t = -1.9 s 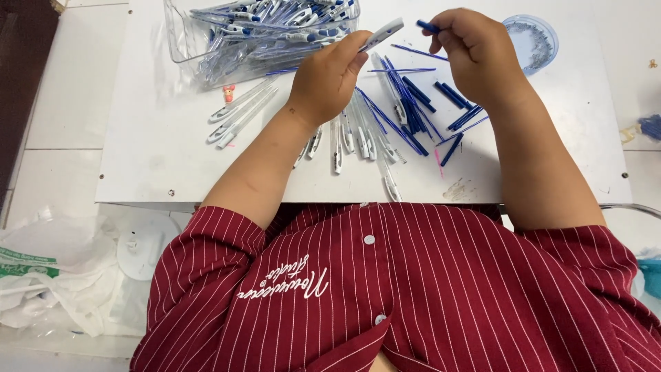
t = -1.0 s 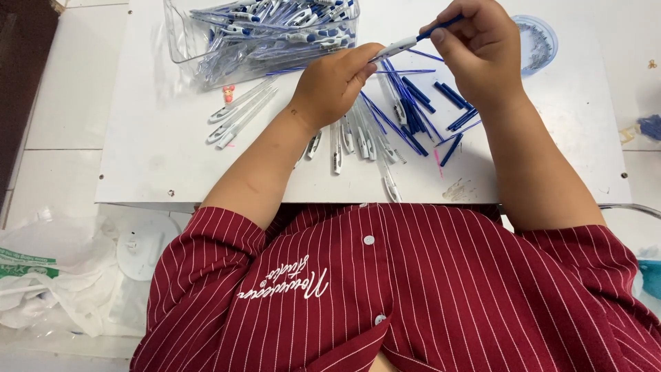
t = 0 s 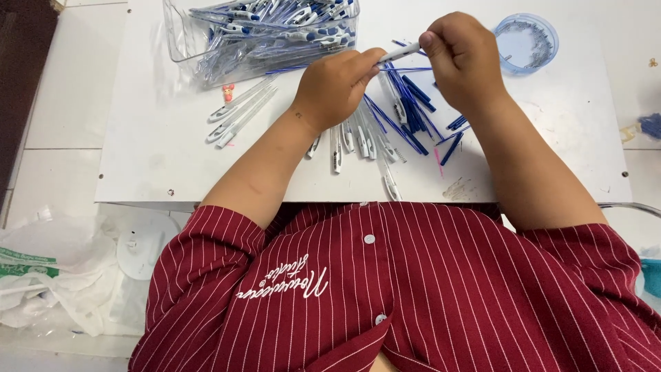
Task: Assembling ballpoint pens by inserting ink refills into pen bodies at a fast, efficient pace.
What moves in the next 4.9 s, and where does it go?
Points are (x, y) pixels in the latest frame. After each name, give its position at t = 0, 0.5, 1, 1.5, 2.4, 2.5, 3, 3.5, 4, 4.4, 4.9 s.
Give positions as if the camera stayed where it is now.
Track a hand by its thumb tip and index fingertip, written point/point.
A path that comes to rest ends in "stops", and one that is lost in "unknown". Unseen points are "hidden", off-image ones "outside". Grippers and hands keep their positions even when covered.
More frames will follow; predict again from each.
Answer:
clear pen body with white clip: (395, 54) (392, 38) hidden hidden hidden hidden hidden hidden hidden hidden hidden
clear pen body with white clip: hidden hidden (317, 100) hidden hidden hidden (376, 62) (403, 64) (404, 54) (404, 55) (399, 43)
left hand: (375, 67)/(384, 52) (357, 49)/(374, 32) (323, 19)/outside (341, 82)/(332, 71) (335, 59)/(350, 58) (336, 60)/(354, 59) (366, 58)/(364, 46) (384, 73)/(378, 70) (379, 70)/(381, 62) (379, 72)/(381, 63) (377, 66)/(377, 59)
right hand: (423, 35)/(426, 42) (435, 20)/(428, 43) outside (518, 53)/(528, 40) (514, 57)/(513, 43) (514, 53)/(514, 41) (490, 7)/(486, 3) (437, 29)/(444, 23) (445, 28)/(451, 25) (438, 30)/(446, 26) (432, 28)/(430, 20)

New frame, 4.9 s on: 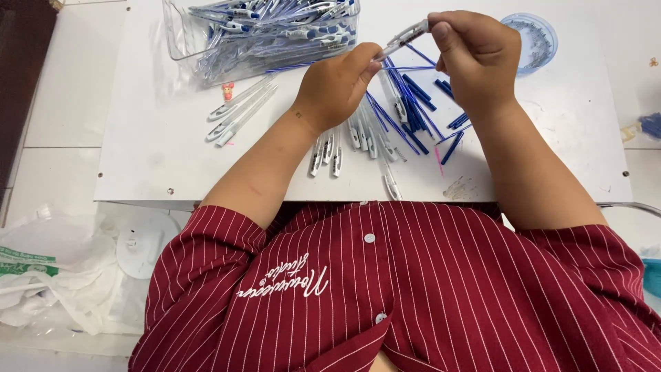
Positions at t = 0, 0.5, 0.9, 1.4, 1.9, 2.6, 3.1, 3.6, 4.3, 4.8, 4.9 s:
clear pen body with white clip: (400, 40) (385, 23) (385, 30) (379, 22) (384, 29) (394, 46) (360, 18) (381, 24) (393, 39) stops
thin blue ink refill: (405, 68) (405, 68) (402, 71) (426, 16) (441, 6) hidden hidden hidden hidden hidden hidden
short dark blue pen plunger: (458, 95) (458, 95) (458, 95) (458, 95) (458, 95) (458, 95) (458, 95) (442, 88) (453, 12) stops
left hand: (378, 64)/(378, 56) (367, 51)/(363, 38) (367, 54)/(362, 50) (359, 52)/(361, 34) (361, 51)/(366, 35) (371, 62)/(378, 46) (353, 40)/(354, 37) (365, 50)/(360, 48) (372, 61)/(374, 54) stops
right hand: (434, 26)/(432, 17) (416, 67)/(420, 49) (424, 80)/(421, 74) (459, 22)/(438, 16) outside/(483, 10) (426, 34)/(416, 21) (465, 65)/(467, 54) (448, 97)/(448, 86) (466, 13)/outside (461, 15)/(458, 3) (457, 18)/(453, 10)

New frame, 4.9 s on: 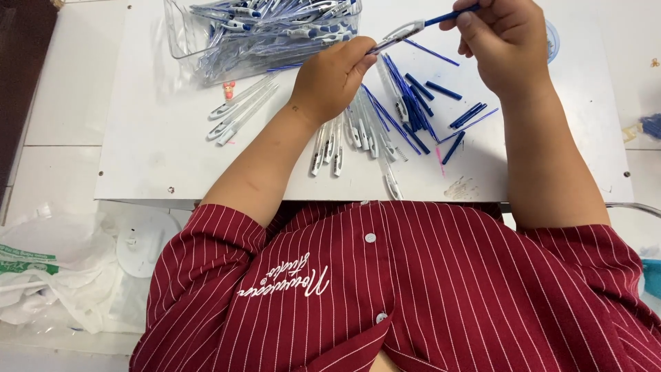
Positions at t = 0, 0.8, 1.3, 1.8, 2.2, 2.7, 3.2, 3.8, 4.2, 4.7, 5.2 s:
clear pen body with white clip: hidden hidden (366, 123) (366, 123) (374, 132) (402, 123) (401, 55) (400, 54) (400, 53) (395, 29) (403, 40)
round light blue dish: (550, 42) (550, 42) (550, 42) (550, 42) (550, 42) (509, 50) (507, 50) (506, 53) (504, 53) (527, 53) (527, 53)
left hand: (373, 57)/(373, 49) (362, 47)/(372, 37) (337, 37)/(335, 22) (348, 75)/(352, 69) (377, 117)/(381, 107) (380, 106)/(375, 101) (372, 64)/(376, 56) (370, 64)/(373, 59) (371, 64)/(373, 57) (367, 56)/(372, 43) (374, 63)/(385, 49)
right hand: (459, 16)/(454, 7) (433, 25)/(425, 53) (465, 14)/(472, 15) (510, 39)/(517, 31) (510, 50)/(507, 32) (502, 60)/(496, 40) (504, 65)/(495, 44) (503, 73)/(491, 51) (508, 63)/(493, 41) (507, 25)/(502, 19) (463, 12)/(458, 5)

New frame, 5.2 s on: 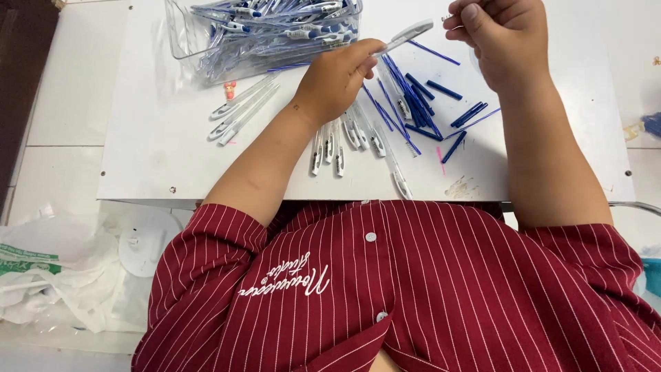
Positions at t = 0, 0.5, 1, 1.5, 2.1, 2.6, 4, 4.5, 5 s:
clear pen body with white clip: (403, 37) (406, 37) (404, 37) (405, 41) (393, 31) (382, 19) (373, 17) (389, 29) (393, 34)
short dark blue pen plunger: (444, 90) (444, 90) (444, 90) (444, 90) (444, 90) (444, 90) (444, 90) (432, 75) (457, 20)
left hand: (373, 61)/(385, 47) (374, 61)/(386, 49) (374, 61)/(387, 48) (376, 63)/(390, 47) (370, 56)/(373, 40) (361, 45)/(368, 31) (359, 45)/(361, 35) (368, 54)/(368, 47) (371, 59)/(375, 52)
right hand: (463, 8)/(458, 2) (458, 10)/(453, 8) (458, 8)/(454, 8) (437, 25)/(436, 13) (452, 56)/(449, 52) (476, 14)/(457, 5) (437, 85)/(441, 70) (440, 81)/(436, 72) (459, 16)/(449, 13)

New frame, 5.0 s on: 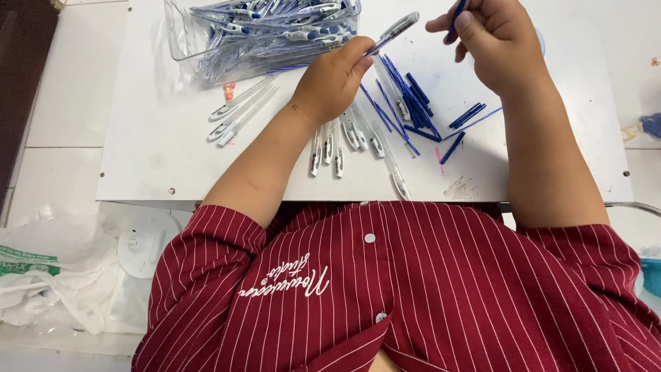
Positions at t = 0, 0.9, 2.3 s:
short dark blue pen plunger: (455, 21) (446, 21) (437, 30)
right hand: (458, 17)/(447, 14) (442, 26)/(443, 14) (433, 33)/(437, 25)

